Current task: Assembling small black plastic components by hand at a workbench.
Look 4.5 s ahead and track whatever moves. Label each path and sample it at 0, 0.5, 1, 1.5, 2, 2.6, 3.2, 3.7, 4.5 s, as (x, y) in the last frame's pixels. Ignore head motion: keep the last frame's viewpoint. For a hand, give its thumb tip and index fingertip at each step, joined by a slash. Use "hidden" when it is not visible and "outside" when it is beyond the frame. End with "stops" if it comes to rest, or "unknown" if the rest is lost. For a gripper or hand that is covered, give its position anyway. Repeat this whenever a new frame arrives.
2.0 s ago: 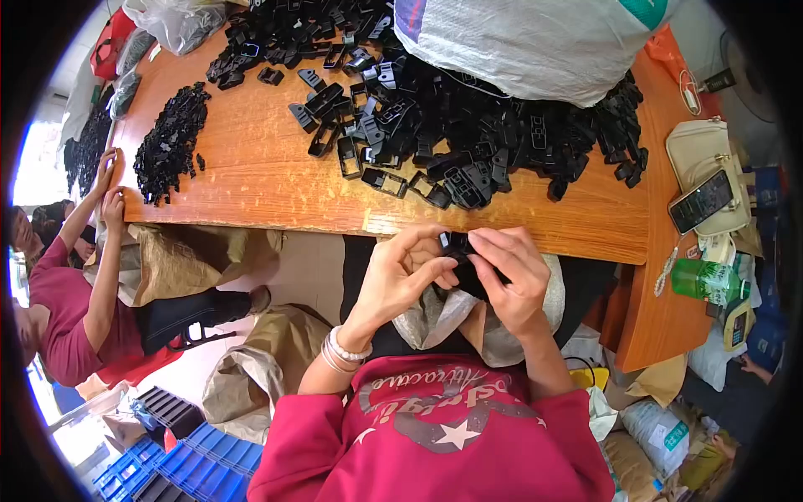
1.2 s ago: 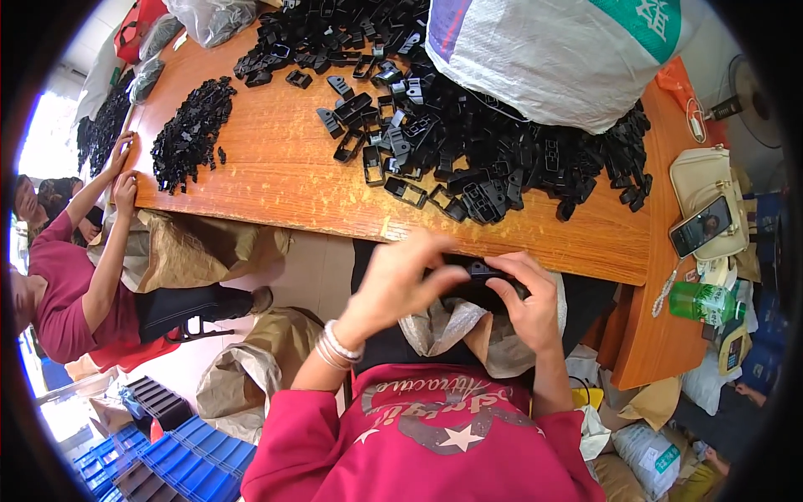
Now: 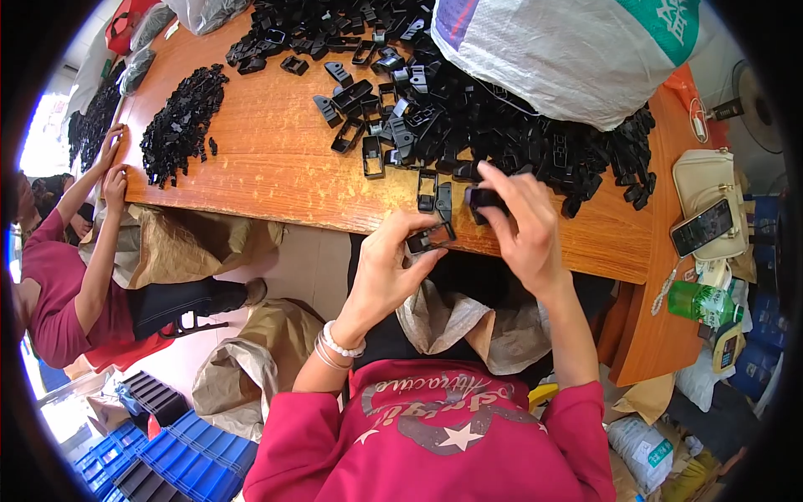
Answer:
black plastic frame: (429, 238) (454, 256) hidden hidden hidden hidden hidden hidden hidden
black plastic lever piece: (484, 201) (468, 254) hidden hidden hidden hidden hidden hidden hidden
black plastic frame: (427, 191) (427, 191) (421, 189) (381, 206) (381, 222) (422, 242) hidden hidden hidden
black plastic lever piece: (444, 201) (444, 201) (444, 201) (428, 199) (418, 204) (434, 242) hidden hidden hidden
black plastic frame: (373, 156) (373, 156) (373, 156) (373, 156) (373, 156) (373, 156) (373, 158) (367, 170) (445, 243)
black plastic lever piece: hidden hidden hidden hidden hidden (478, 197) (480, 204) (464, 202) (460, 241)
left hand: (435, 249)/(430, 219) (452, 272)/(456, 234) (432, 203)/(415, 202) (386, 219)/(377, 192) (392, 235)/(380, 207) (425, 257)/(428, 227) (391, 160)/(373, 151) (355, 181)/(364, 156) (445, 257)/(447, 223)
right hand: (492, 210)/(483, 170) (470, 267)/(470, 230) (464, 222)/(451, 196) (438, 211)/(432, 191) (434, 223)/(432, 198) (446, 244)/(440, 226) (484, 223)/(492, 212) (459, 215)/(457, 192) (464, 252)/(471, 227)

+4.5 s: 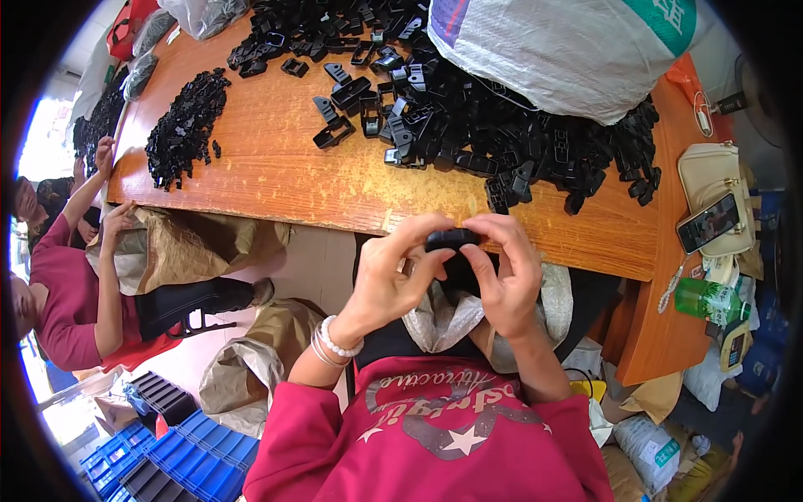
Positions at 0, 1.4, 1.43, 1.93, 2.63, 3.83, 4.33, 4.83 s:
black plastic frame: (333, 132) (415, 226) (415, 226) (438, 236) hidden hidden hidden hidden
black plastic lever piece: (496, 196) (429, 227) (430, 227) (452, 232) hidden hidden hidden hidden
black plastic frame: (371, 117) (371, 117) (371, 117) (371, 117) (375, 151) (469, 265) hidden hidden
black plastic lever piece: (474, 163) (474, 163) (474, 163) (474, 163) (478, 168) (477, 267) hidden hidden
black plastic frame: hidden hidden hidden hidden hidden (473, 164) (457, 208) (450, 212)
black plastic lever piece: hidden hidden hidden hidden hidden hidden (528, 195) (466, 212)
left hand: (446, 254)/(447, 220) (421, 241)/(419, 214) (421, 241)/(421, 215) (447, 251)/(435, 209) (384, 151)/(382, 155) (473, 203)/(473, 185) (468, 217)/(449, 186) (460, 232)/(453, 207)
right hand: (465, 248)/(471, 223) (437, 236)/(435, 210) (439, 238)/(435, 212) (456, 247)/(459, 215) (478, 174)/(484, 151) (511, 230)/(517, 218) (516, 196)/(529, 190) (473, 232)/(479, 215)

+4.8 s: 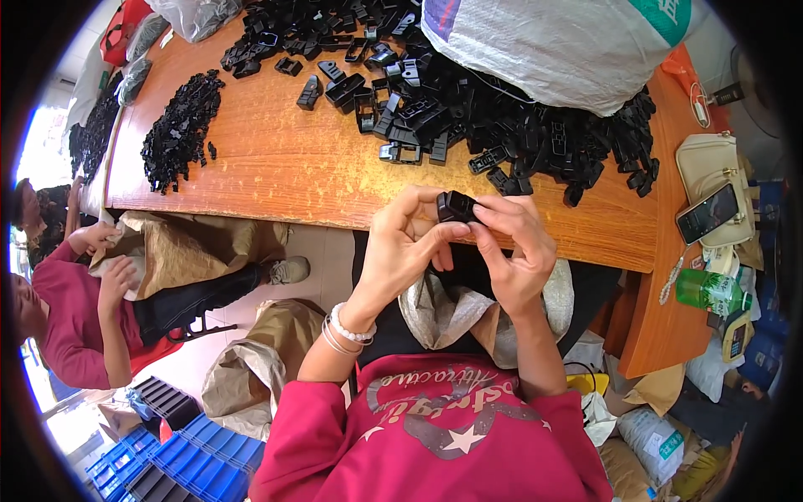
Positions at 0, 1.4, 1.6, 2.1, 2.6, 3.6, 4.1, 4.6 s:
black plastic lever piece: (499, 179) (488, 188) (493, 182) (478, 214) (474, 213) hidden hidden hidden
left hand: (460, 227)/(452, 202) (432, 131)/(425, 119) (427, 129)/(428, 120) (444, 213)/(454, 195) (452, 237)/(457, 200) (240, 42)/(220, 21) (236, 48)/(208, 36) (279, 30)/(267, 28)
right hand: (473, 227)/(479, 210) (496, 200)/(501, 174) (497, 199)/(494, 154) (481, 224)/(477, 206) (475, 226)/(481, 186) (535, 211)/(535, 213) (539, 213)/(538, 215) (537, 217)/(536, 219)

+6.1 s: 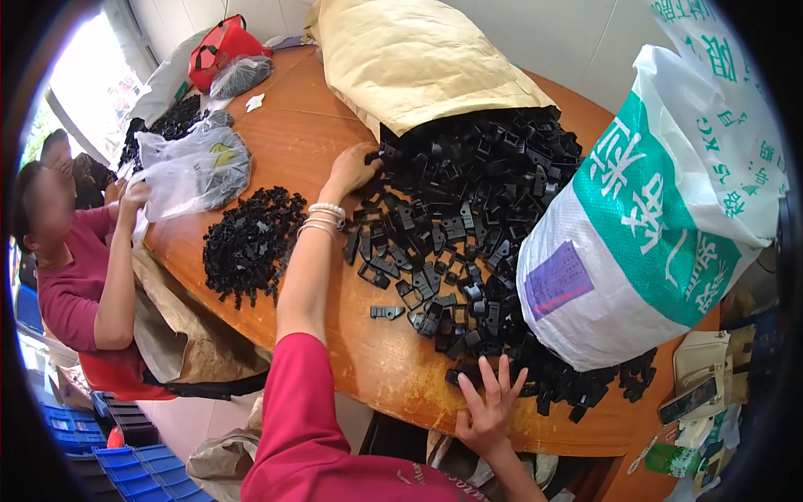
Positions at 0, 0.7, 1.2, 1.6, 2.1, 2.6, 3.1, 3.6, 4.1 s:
heap of black plastic frames: (401, 226) (401, 271) (390, 279) (402, 285) stops
black plastic frame: hidden hidden hidden hidden hidden (418, 375) (486, 438) (490, 445) (484, 449)
black plastic lever piece: hidden hidden hidden hidden hidden hidden (529, 399) (499, 441) (498, 452)
left hand: (380, 162)/(376, 151) (372, 224)/(371, 199) (321, 270)/(329, 258) (343, 265)/(340, 261) (334, 268)/(334, 256) (413, 377)/(411, 347) (478, 447)/(484, 421) (482, 452)/(487, 429) (480, 456)/(486, 434)
right hand: (466, 406)/(459, 378) (454, 392)/(459, 370) (501, 386)/(506, 379) (516, 372)/(511, 350) (527, 400)/(531, 389) (537, 407)/(538, 398) (528, 407)/(541, 401) (500, 449)/(508, 442) (496, 460)/(500, 456)

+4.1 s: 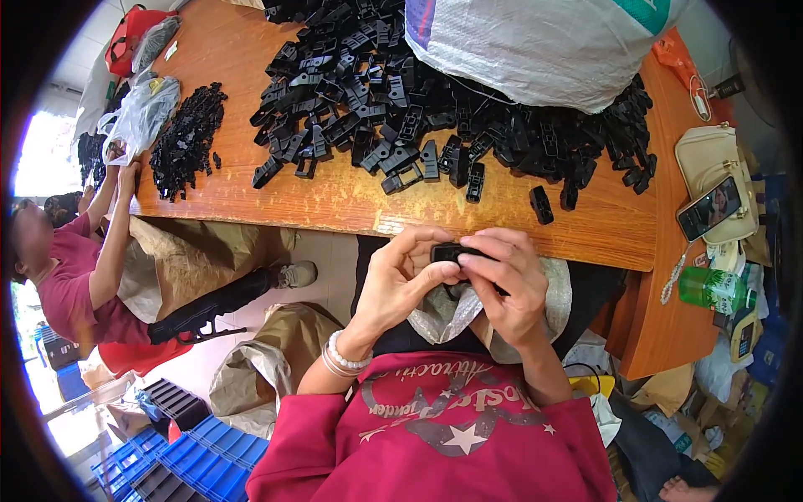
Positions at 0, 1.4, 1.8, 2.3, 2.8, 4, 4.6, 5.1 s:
black plastic frame: (401, 179) (454, 244) (454, 251) hidden hidden hidden hidden hidden
black plastic lever piece: (541, 205) (472, 243) (471, 253) hidden hidden hidden hidden hidden
black plastic frame: (399, 159) (399, 159) (399, 159) (399, 159) (403, 201) (451, 244) hidden hidden
black plastic lever piece: (476, 182) (476, 182) (476, 182) (476, 182) (489, 195) (466, 242) hidden hidden
black plastic frame: hidden (376, 155) (376, 155) (376, 155) (376, 155) (376, 155) (383, 162) (424, 209)
black plastic lever piece: (459, 168) (459, 168) (459, 168) (459, 168) (459, 168) (459, 168) (464, 175) (442, 210)
left hand: (447, 267)/(447, 236) (453, 266)/(452, 228) (453, 266)/(463, 234) (411, 193)/(405, 171) (407, 210)/(409, 183) (450, 265)/(458, 225) (379, 176)/(371, 155) (418, 207)/(426, 200)
right hand: (469, 269)/(467, 257) (480, 256)/(486, 234) (479, 266)/(480, 244) (481, 246)/(484, 229) (489, 214)/(497, 191) (467, 254)/(473, 225) (462, 184)/(477, 172) (450, 223)/(455, 201)

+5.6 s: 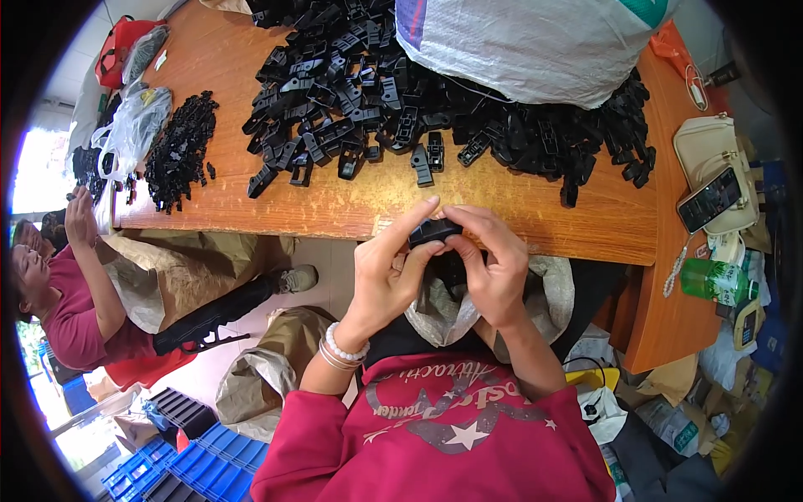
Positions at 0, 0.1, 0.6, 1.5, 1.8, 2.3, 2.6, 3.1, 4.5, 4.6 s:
black plastic frame: (350, 162) (350, 162) (355, 167) (415, 237) (432, 233) hidden hidden hidden hidden hidden
black plastic lever piece: (435, 151) (435, 151) (430, 146) (431, 231) (447, 225) hidden hidden hidden hidden hidden
black plastic frame: (422, 166) (422, 166) (422, 166) (422, 166) (422, 166) (427, 165) (414, 195) (432, 209) hidden hidden
black plastic lever piece: (473, 149) (473, 149) (473, 149) (473, 149) (473, 149) (471, 156) (469, 183) (447, 203) hidden hidden
black plastic frame: hidden hidden hidden hidden hidden hidden hidden (376, 141) (376, 142) (396, 159)
left hand: (435, 246)/(428, 197) (434, 248)/(428, 198) (369, 174)/(351, 157) (424, 253)/(424, 220) (434, 247)/(435, 215) (434, 183)/(411, 184) (426, 209)/(410, 186) (445, 229)/(446, 213) (382, 164)/(384, 153) (403, 185)/(397, 178)
right hand: (453, 236)/(450, 207) (453, 242)/(450, 218) (449, 169)/(436, 143) (443, 240)/(428, 224) (451, 236)/(450, 195) (480, 170)/(473, 146) (465, 196)/(468, 168) (460, 217)/(458, 197) (488, 189)/(474, 166) (489, 180)/(474, 156)

